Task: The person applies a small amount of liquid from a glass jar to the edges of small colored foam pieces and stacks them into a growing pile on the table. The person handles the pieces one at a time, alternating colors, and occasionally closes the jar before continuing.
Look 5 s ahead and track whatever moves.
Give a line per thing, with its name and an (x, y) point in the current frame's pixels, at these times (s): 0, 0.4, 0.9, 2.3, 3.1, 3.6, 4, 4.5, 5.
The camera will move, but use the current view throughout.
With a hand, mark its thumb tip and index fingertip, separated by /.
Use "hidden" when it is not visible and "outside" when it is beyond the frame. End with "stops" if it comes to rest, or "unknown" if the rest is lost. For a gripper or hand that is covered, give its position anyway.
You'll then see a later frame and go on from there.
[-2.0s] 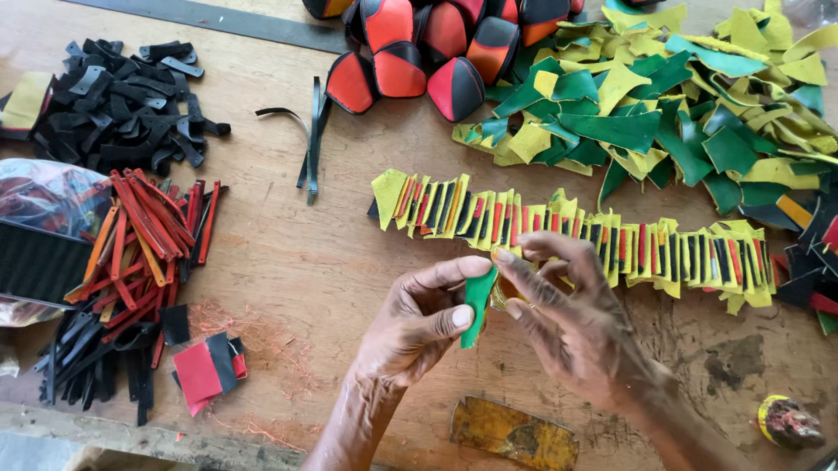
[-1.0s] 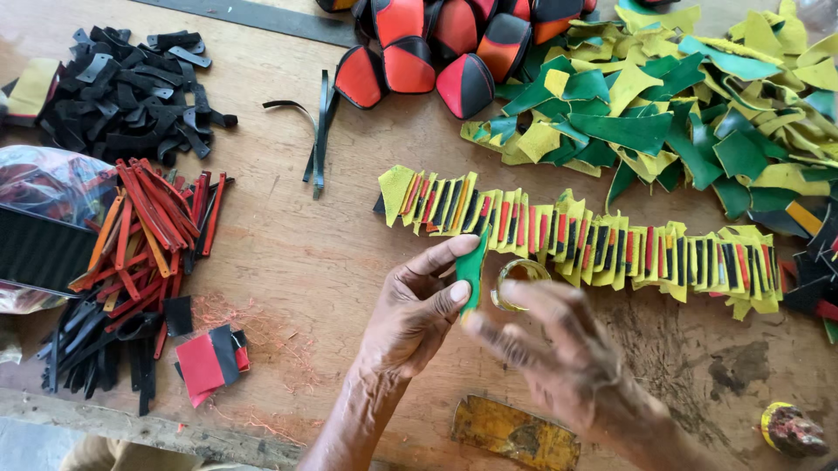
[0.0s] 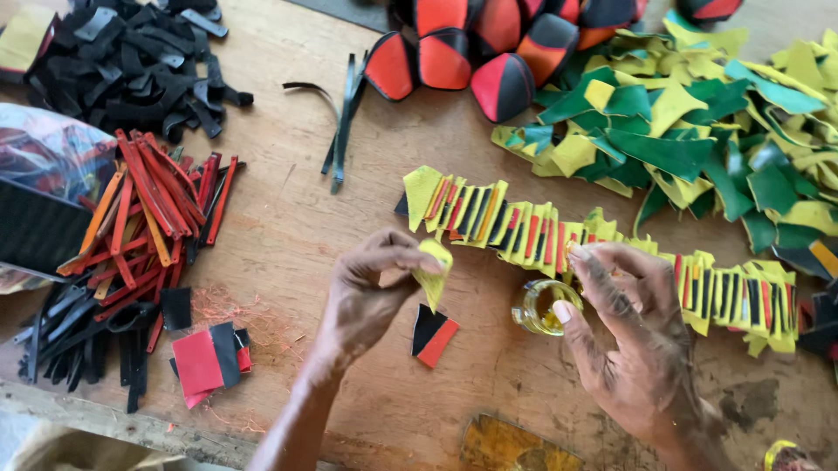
green and yellow foam piece: (433, 270) (414, 176) (417, 166) (413, 156) (424, 180) stops
black and red foam piece: (432, 336) (432, 336) (432, 336) (432, 336) (432, 336) (436, 320) (485, 297) (530, 292) (536, 294)
left hand: (440, 277)/(441, 266) (412, 197)/(421, 191) (417, 182)/(435, 151) (407, 178)/(411, 141) (396, 192)/(406, 155) (434, 314)/(435, 293) (488, 285)/(497, 273) (524, 298)/(534, 260) (533, 302)/(541, 265)
right hand: (562, 309)/(574, 252) (533, 293)/(541, 231) (539, 279)/(545, 218) (539, 298)/(534, 248) (557, 307)/(554, 254) (544, 337)/(536, 287) (564, 359)/(564, 317) (555, 370)/(601, 292) (562, 340)/(600, 289)

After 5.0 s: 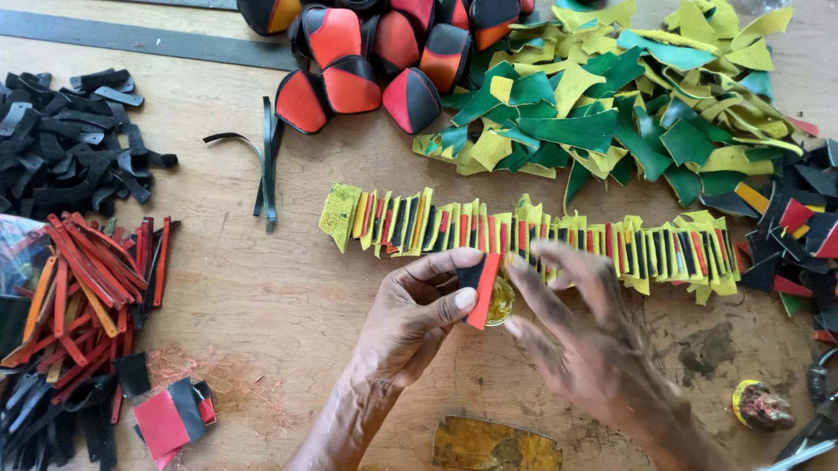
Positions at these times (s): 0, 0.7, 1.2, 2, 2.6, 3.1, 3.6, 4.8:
black and red foam piece: (481, 287) (482, 280) (492, 293) (345, 212) (341, 214) (341, 212) (339, 221) (360, 204)
left hand: (466, 297)/(470, 259) (470, 291)/(473, 251) (480, 303)/(484, 261) (345, 265)/(343, 231) (350, 241)/(348, 223) (341, 231)/(338, 218) (336, 232)/(322, 215) (328, 230)/(338, 203)
right hand: (507, 325)/(512, 272) (531, 303)/(510, 286) (533, 275)/(537, 241) (531, 300)/(524, 258) (521, 301)/(514, 259) (530, 298)/(526, 249) (532, 303)/(527, 253) (569, 289)/(573, 247)

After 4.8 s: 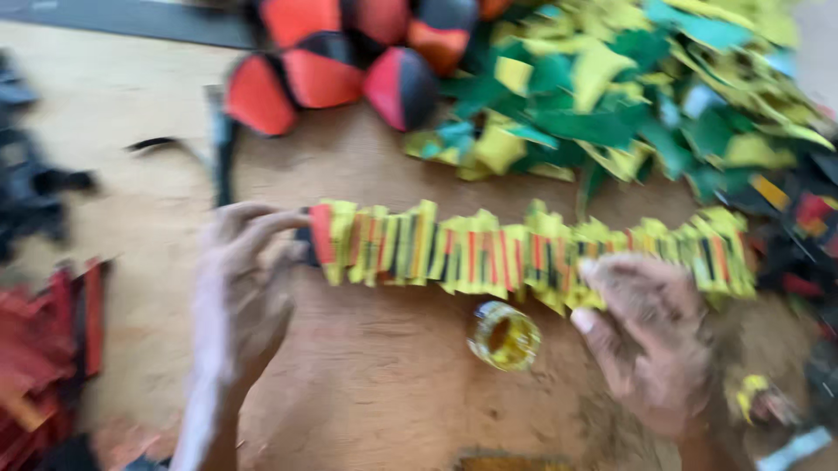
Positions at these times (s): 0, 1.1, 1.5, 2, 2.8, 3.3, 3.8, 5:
small glass glue jar: (504, 336) (702, 434) (775, 465) (736, 461) (734, 458) (695, 415) (666, 413) (701, 394)
glue-crusted yellow jar lid: (763, 402) (822, 425) (759, 439) (752, 458) (741, 438) (702, 393) (666, 379) (701, 359)
left hand: (291, 249)/(301, 217) outside/(691, 384) outside/(765, 431) outside/(729, 435) outside/(756, 399) (686, 450)/(708, 340) (677, 458)/(685, 335) (689, 402)/(694, 328)
right hand: (581, 313)/(590, 269) (800, 437)/outside (777, 467)/(787, 428) outside/(770, 447) outside/(774, 422) (728, 443)/(721, 368) (703, 446)/(674, 365) (708, 390)/(733, 376)

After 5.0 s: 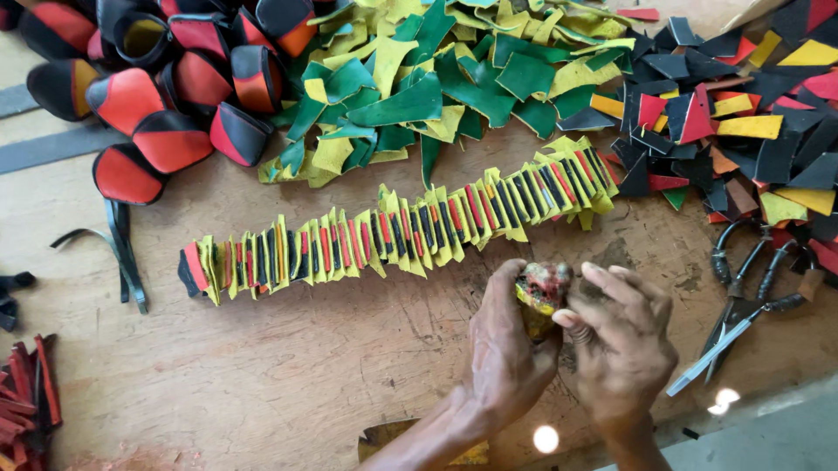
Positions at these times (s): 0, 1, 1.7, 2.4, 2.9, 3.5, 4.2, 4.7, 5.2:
small glass glue jar: (536, 318) (504, 378) (507, 362) (503, 332) (543, 341) (534, 326) (532, 349) (519, 343) (515, 360)
glue-crusted yellow jar lid: (543, 285) (541, 376) (535, 350) (517, 306) (562, 314) (554, 303) (548, 332) (539, 328) (553, 346)
left hand: (553, 327)/(521, 260) (514, 391)/(549, 342) (504, 392)/(515, 331) (532, 373)/(536, 290) (577, 370)/(561, 316) (565, 352)/(534, 303) (550, 397)/(566, 311) (526, 377)/(544, 310) (524, 399)/(545, 332)
right hand: (552, 311)/(568, 292) (575, 377)/(564, 373) (555, 365)/(538, 305) (613, 394)/(644, 280) (575, 352)/(583, 291) (579, 339)/(582, 298) (671, 406)/(607, 310) (597, 389)/(607, 326) (560, 389)/(579, 331)

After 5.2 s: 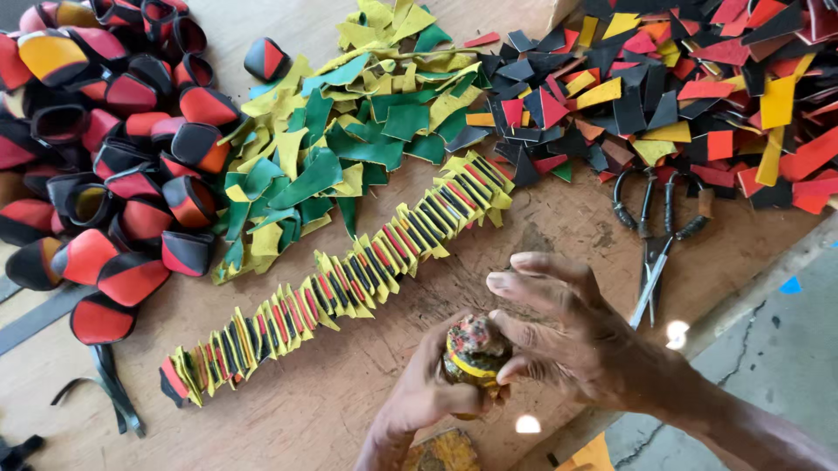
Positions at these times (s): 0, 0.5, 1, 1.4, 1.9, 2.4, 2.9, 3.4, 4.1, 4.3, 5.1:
small glass glue jar: (469, 369) (452, 394) (450, 341) (451, 341) (467, 386) (449, 366) (437, 345) (451, 375) (431, 350) (431, 342) (469, 316)
glue-crusted yellow jar lid: (478, 343) (453, 366) (451, 311) (450, 310) (471, 354) (453, 340) (444, 323) (452, 350) (435, 340) (432, 336) (471, 306)
left hand: (480, 402)/(494, 334) (446, 428)/(480, 357) (475, 355)/(460, 292) (477, 354)/(462, 299) (475, 408)/(475, 331) (461, 387)/(442, 309) (461, 356)/(440, 292) (457, 396)/(444, 317) (462, 373)/(426, 283) (453, 370)/(414, 296) (480, 319)/(462, 283)
right hand: (502, 380)/(489, 322) (520, 345)/(494, 260) (487, 338)/(482, 316) (484, 346)/(475, 315) (503, 383)/(482, 299) (495, 376)/(475, 326) (513, 379)/(482, 306) (492, 403)/(473, 317) (522, 296)/(476, 282) (528, 284)/(467, 278) (455, 317)/(472, 248)

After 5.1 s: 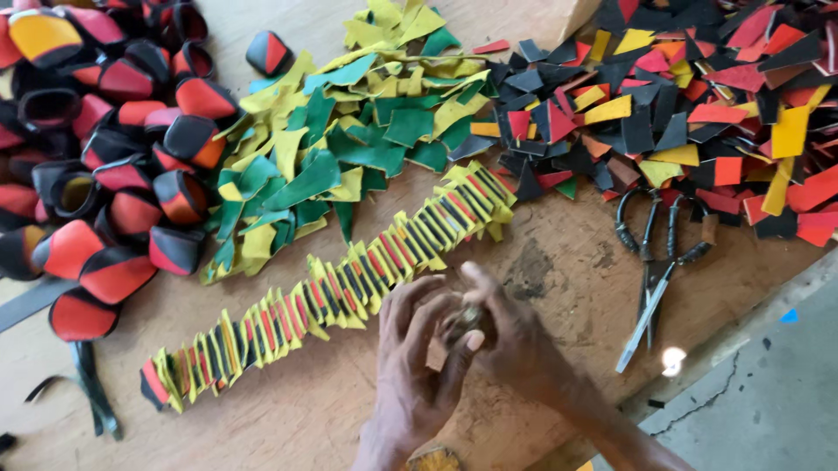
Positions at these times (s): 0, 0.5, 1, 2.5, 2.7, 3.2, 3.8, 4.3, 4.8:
small glass glue jar: (465, 332) (559, 209) (579, 168) (591, 194) (593, 203) (598, 193) stops
glue-crusted yellow jar lid: (467, 322) (562, 199) (583, 162) (596, 176) (604, 192) stops
left hand: (475, 339)/(458, 302) (537, 252)/(541, 199) (521, 225)/(515, 177) (524, 203)/(496, 162) (520, 207)/(497, 167) (515, 209)/(502, 170) (517, 223)/(510, 175) (518, 218)/(503, 172) (520, 217)/(501, 176)
right hand: (451, 332)/(470, 263) (539, 221)/(579, 158) (579, 203)/(639, 133) (577, 217)/(644, 156) (578, 232)/(649, 166) (555, 255)/(573, 211) (531, 218)/(548, 151) (526, 217)/(551, 153) (531, 216)/(544, 170)

